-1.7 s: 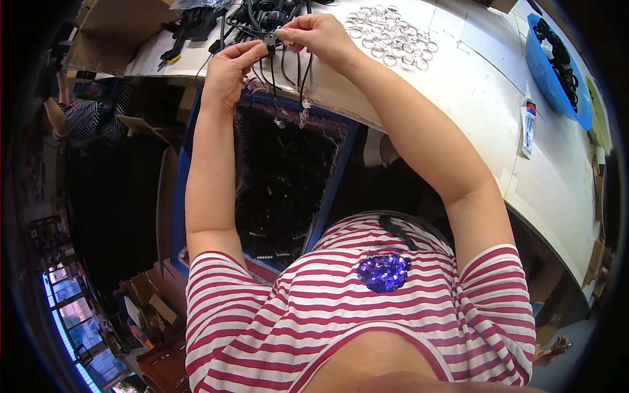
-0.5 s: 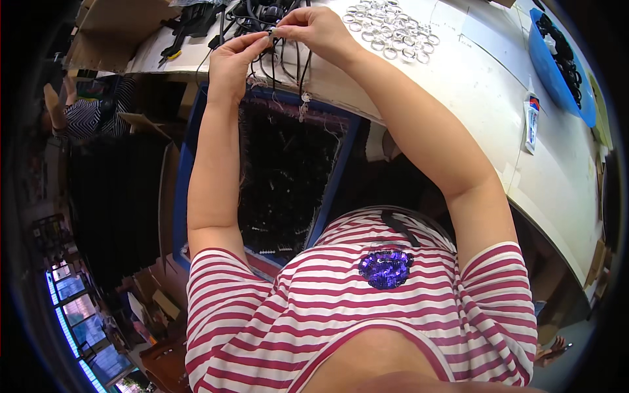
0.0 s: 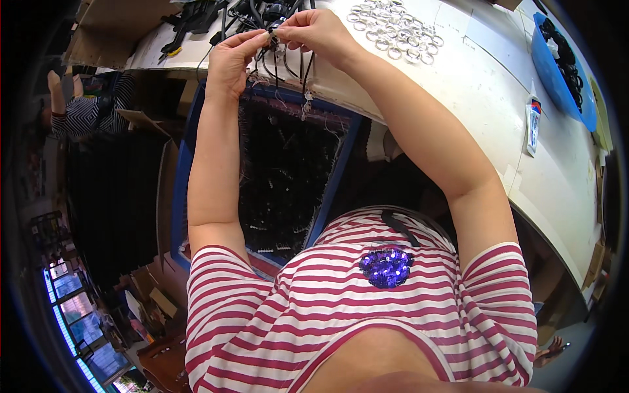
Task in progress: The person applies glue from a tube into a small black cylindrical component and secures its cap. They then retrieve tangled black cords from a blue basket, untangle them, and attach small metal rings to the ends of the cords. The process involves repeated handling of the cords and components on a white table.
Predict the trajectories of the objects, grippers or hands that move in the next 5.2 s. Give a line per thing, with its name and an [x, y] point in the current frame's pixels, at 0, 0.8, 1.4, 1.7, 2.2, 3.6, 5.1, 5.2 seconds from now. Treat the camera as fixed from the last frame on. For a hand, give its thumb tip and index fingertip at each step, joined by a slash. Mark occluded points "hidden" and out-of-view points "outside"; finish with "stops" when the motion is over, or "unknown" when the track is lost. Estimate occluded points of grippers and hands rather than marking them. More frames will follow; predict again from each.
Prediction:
left hand: [263, 37]/[263, 32] [271, 35]/[267, 28] [267, 37]/[267, 31] [265, 35]/[261, 27] [209, 85]/[215, 82] [236, 50]/[238, 48] [252, 45]/[254, 39] [252, 45]/[253, 39]
right hand: [276, 32]/[281, 34] [283, 26]/[285, 27] [281, 29]/[283, 32] [289, 30]/[295, 26] [276, 46]/[274, 30] [264, 26]/[266, 21] [271, 17]/[279, 7] [261, 35]/[270, 27]

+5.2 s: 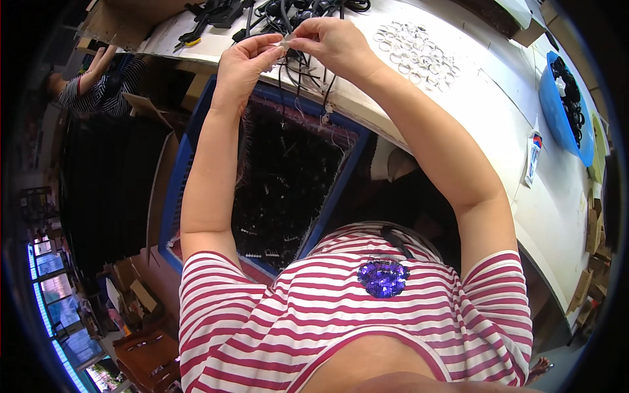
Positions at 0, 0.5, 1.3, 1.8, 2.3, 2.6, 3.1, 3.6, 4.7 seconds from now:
left hand: [280, 48]/[281, 42] [284, 53]/[285, 49] [286, 51]/[284, 47] [276, 52]/[272, 42] [274, 56]/[271, 48] [284, 61]/[279, 51] [281, 56]/[279, 49] [282, 57]/[284, 49] [275, 56]/[275, 45]
right hand: [292, 40]/[300, 33] [290, 38]/[295, 48] [299, 38]/[304, 35] [295, 43]/[299, 42] [297, 39]/[295, 36] [294, 36]/[294, 34] [292, 38]/[293, 37] [290, 39]/[291, 43] [295, 40]/[298, 35]

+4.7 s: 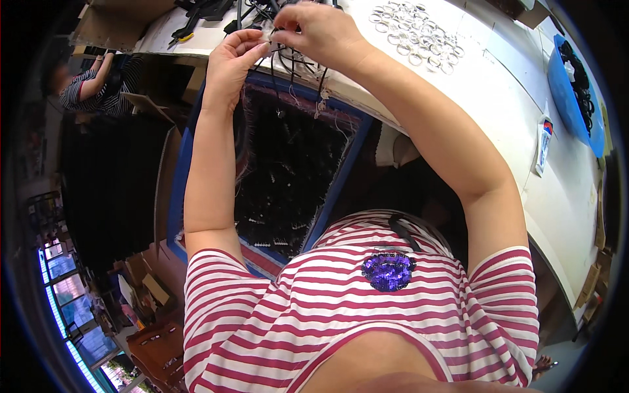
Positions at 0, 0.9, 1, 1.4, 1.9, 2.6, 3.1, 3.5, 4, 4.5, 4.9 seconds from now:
small silver LED chip: [268, 39] [271, 31] [270, 34] [271, 39] [271, 38] [271, 37] [272, 30] [271, 34] [277, 33] [275, 34] [307, 33]
right hand: [282, 27]/[285, 21] [283, 24]/[287, 29] [280, 27]/[285, 28] [276, 29]/[279, 33] [279, 31]/[286, 30] [276, 37]/[285, 31] [276, 30]/[278, 30] [277, 32]/[278, 32] [280, 30]/[284, 32] [281, 28]/[285, 28] [308, 26]/[322, 15]

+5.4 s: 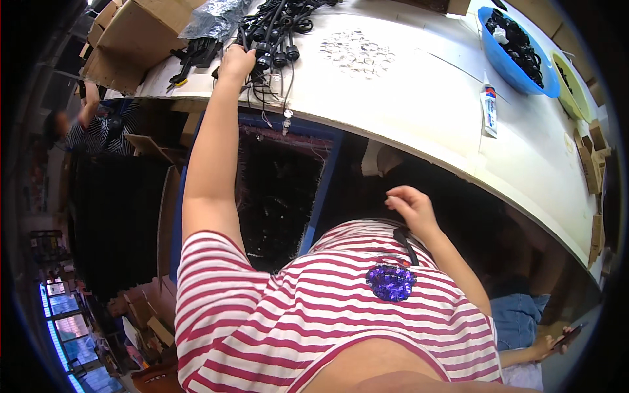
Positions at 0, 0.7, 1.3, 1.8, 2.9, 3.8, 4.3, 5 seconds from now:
black gooseneck lamp with cylindrical head and wire: [220, 73] [199, 45] [200, 46] [205, 58] [379, 93] [371, 105] [361, 118] [409, 187]
left hand: [249, 53]/[239, 54] [197, 22]/[203, 25] [184, 29]/[194, 28] [195, 30]/[209, 27] [324, 81]/[381, 69] [347, 95]/[386, 91] [359, 128]/[386, 110] [405, 188]/[415, 174]
right hand: [391, 200]/[388, 196] [425, 201]/[422, 197] [424, 203]/[422, 198] [432, 199]/[429, 193] [441, 191]/[431, 206] [418, 197]/[416, 211] [410, 205]/[405, 189] [410, 169]/[406, 166]

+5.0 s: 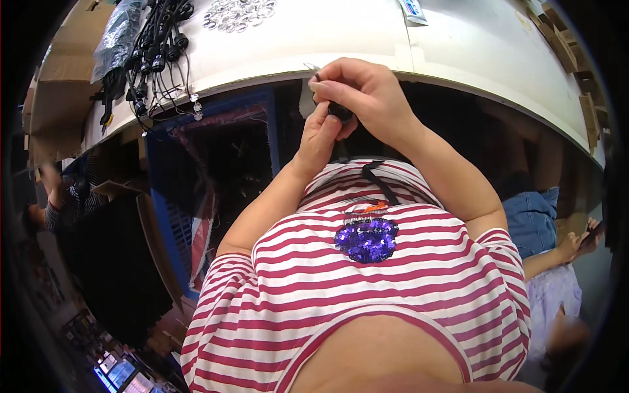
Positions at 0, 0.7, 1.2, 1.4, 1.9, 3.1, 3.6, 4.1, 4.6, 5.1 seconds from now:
black gooseneck lamp with cylindrical head and wire: [339, 110] [372, 117] [380, 112] [384, 119] [390, 122] [390, 130] [386, 106] [383, 105] [388, 120] [362, 114]
small silver LED chip: hidden [324, 87] [336, 96] [338, 101] [342, 105] [346, 115] [342, 95] [347, 105] [342, 91] [381, 59]
left hand: [336, 114]/[349, 95] [316, 87]/[314, 85] [331, 93]/[327, 96] [331, 97]/[330, 98] [336, 104]/[333, 103] [340, 116]/[334, 114] [331, 96]/[338, 98] [343, 110]/[340, 109] [336, 96]/[339, 102] [374, 140]/[339, 78]
right hand: [323, 90]/[321, 89] [340, 90]/[342, 99] [349, 91]/[350, 102] [347, 101]/[351, 110] [350, 103]/[352, 111] [354, 112]/[356, 116] [358, 99]/[353, 94] [360, 107]/[357, 101] [361, 108]/[354, 99] [373, 75]/[368, 71]

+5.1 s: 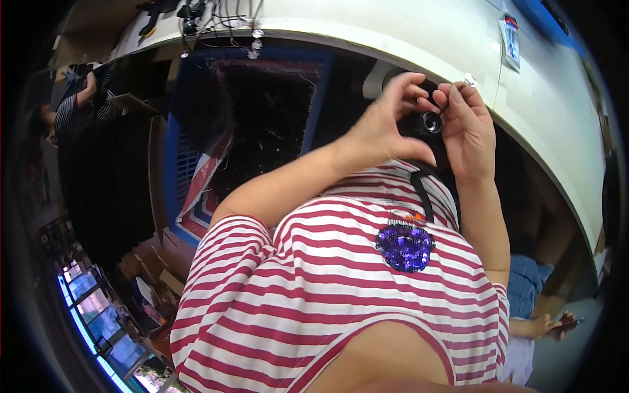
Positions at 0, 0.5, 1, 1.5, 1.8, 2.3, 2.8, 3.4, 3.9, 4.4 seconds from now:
white glue tube: [510, 41] [510, 41] [502, 38] [444, 53] [445, 54] [445, 76] [447, 70] [435, 102] [424, 100] [419, 107]
black gooseneck lamp with cylindrical head and wire: [429, 123] [393, 90] [343, 31] [370, 51] [381, 59] [389, 79] [376, 74] [391, 64] [385, 67] [383, 63]
small silver LED chip: [470, 81] [441, 72] [395, 63] hidden hidden hidden hidden hidden hidden hidden
left hand: [432, 152]/[420, 77] [416, 101]/[415, 92] [396, 49]/[388, 38] [404, 66]/[399, 56] [417, 77]/[416, 65] [414, 94]/[412, 84] [404, 90]/[399, 80] [428, 80]/[424, 65] [425, 85]/[422, 73] unknown
right hand: [457, 92]/[453, 85] [420, 137]/[418, 131] [503, 36]/[508, 37] [450, 54]/[452, 53] [438, 76]/[439, 58] [436, 76]/[429, 71] [449, 57]/[445, 69] [442, 77]/[438, 94] [420, 79]/[435, 91] [417, 81]/[431, 99]

